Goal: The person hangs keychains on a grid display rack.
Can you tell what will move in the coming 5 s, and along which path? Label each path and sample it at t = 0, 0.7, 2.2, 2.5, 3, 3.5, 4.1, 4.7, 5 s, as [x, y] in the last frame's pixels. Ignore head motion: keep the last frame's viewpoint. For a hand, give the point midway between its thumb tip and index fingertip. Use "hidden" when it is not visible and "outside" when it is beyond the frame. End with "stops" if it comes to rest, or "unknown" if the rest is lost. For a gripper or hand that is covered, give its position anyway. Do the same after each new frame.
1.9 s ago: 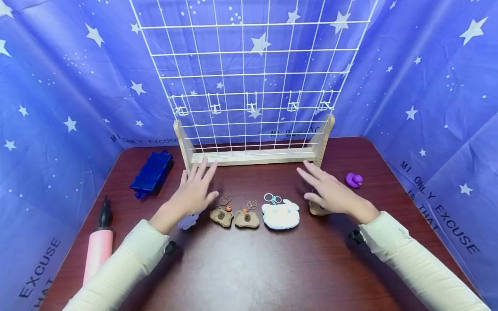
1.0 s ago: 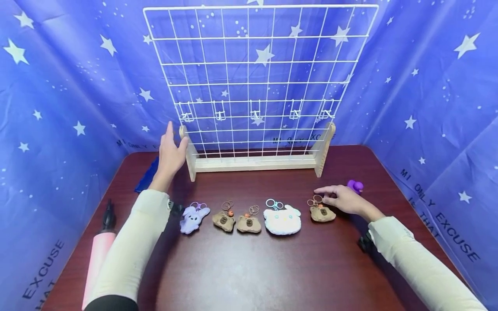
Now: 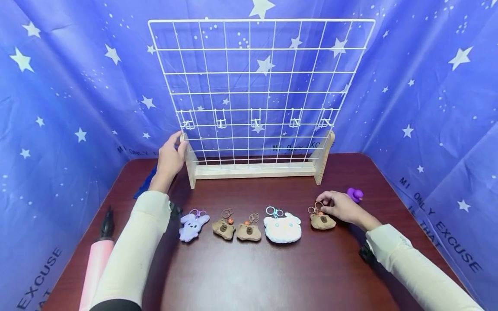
brown capybara plush keychain: [322, 220] [321, 218] [324, 173] [324, 163] [323, 150] [323, 147] stops
right hand: [325, 207] [323, 201] [338, 155] [341, 145] [339, 132] [338, 128] [342, 137] [333, 161] [318, 173]

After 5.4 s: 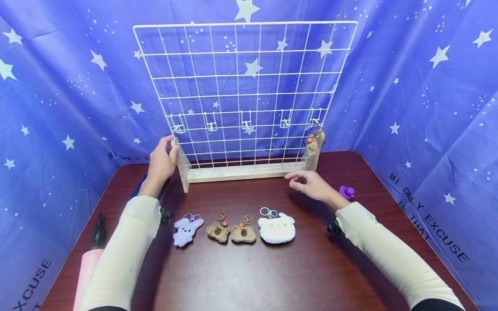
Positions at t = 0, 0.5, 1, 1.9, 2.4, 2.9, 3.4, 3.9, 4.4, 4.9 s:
white cat plush keychain: [277, 229] [277, 229] [277, 229] [277, 229] [277, 229] [277, 229] [276, 227] [277, 218] [277, 202] [277, 190]
right hand: [291, 182] [275, 196] [268, 206] [267, 212] [272, 210] [272, 208] [275, 200] [282, 190] [284, 179] [286, 166]

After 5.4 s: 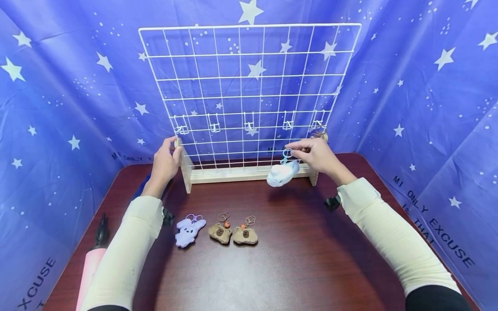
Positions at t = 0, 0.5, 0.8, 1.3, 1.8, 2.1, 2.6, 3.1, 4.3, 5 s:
white cat plush keychain: [282, 174] [284, 158] [285, 155] stops
right hand: [293, 149] [296, 134] [296, 128] [295, 127] [299, 129] [302, 135] [297, 149] [280, 173] [252, 221] [253, 223]

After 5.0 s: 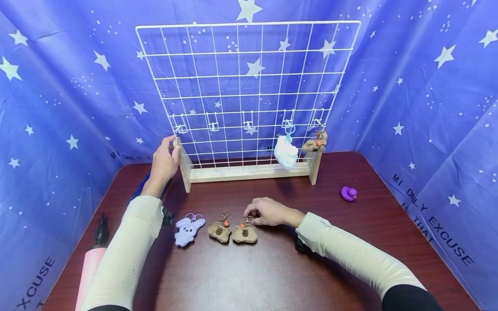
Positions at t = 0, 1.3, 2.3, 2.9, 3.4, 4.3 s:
brown capybara plush keychain: [244, 234] [244, 233] [253, 224] [258, 187] [256, 165] [252, 153]
right hand: [252, 222] [255, 218] [258, 208] [261, 174] [260, 148] [256, 133]

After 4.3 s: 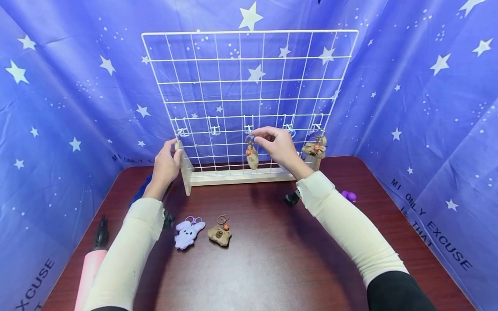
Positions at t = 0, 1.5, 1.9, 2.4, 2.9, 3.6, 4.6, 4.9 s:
left hand: [180, 143] [180, 143] [176, 146] [179, 168] [210, 204] [211, 214] [192, 221] [190, 222]
right hand: [256, 137] [262, 134] [276, 139] [325, 131] [335, 137] [332, 138] stops

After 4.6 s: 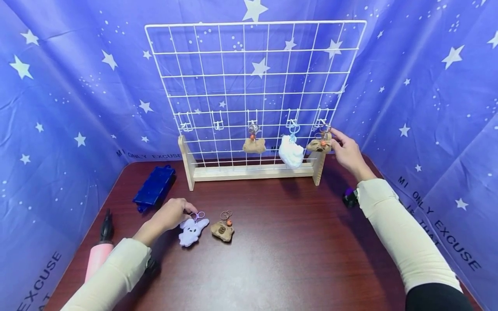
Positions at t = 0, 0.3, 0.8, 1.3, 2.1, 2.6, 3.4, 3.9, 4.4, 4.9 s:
purple bunny plush keychain: [192, 231] [193, 231] [192, 231] [196, 222] [212, 192] [212, 178] [215, 160] [218, 152] stops
left hand: [195, 217] [193, 217] [192, 215] [200, 203] [210, 178] [210, 162] [215, 138] [217, 129] [217, 130] [214, 137]

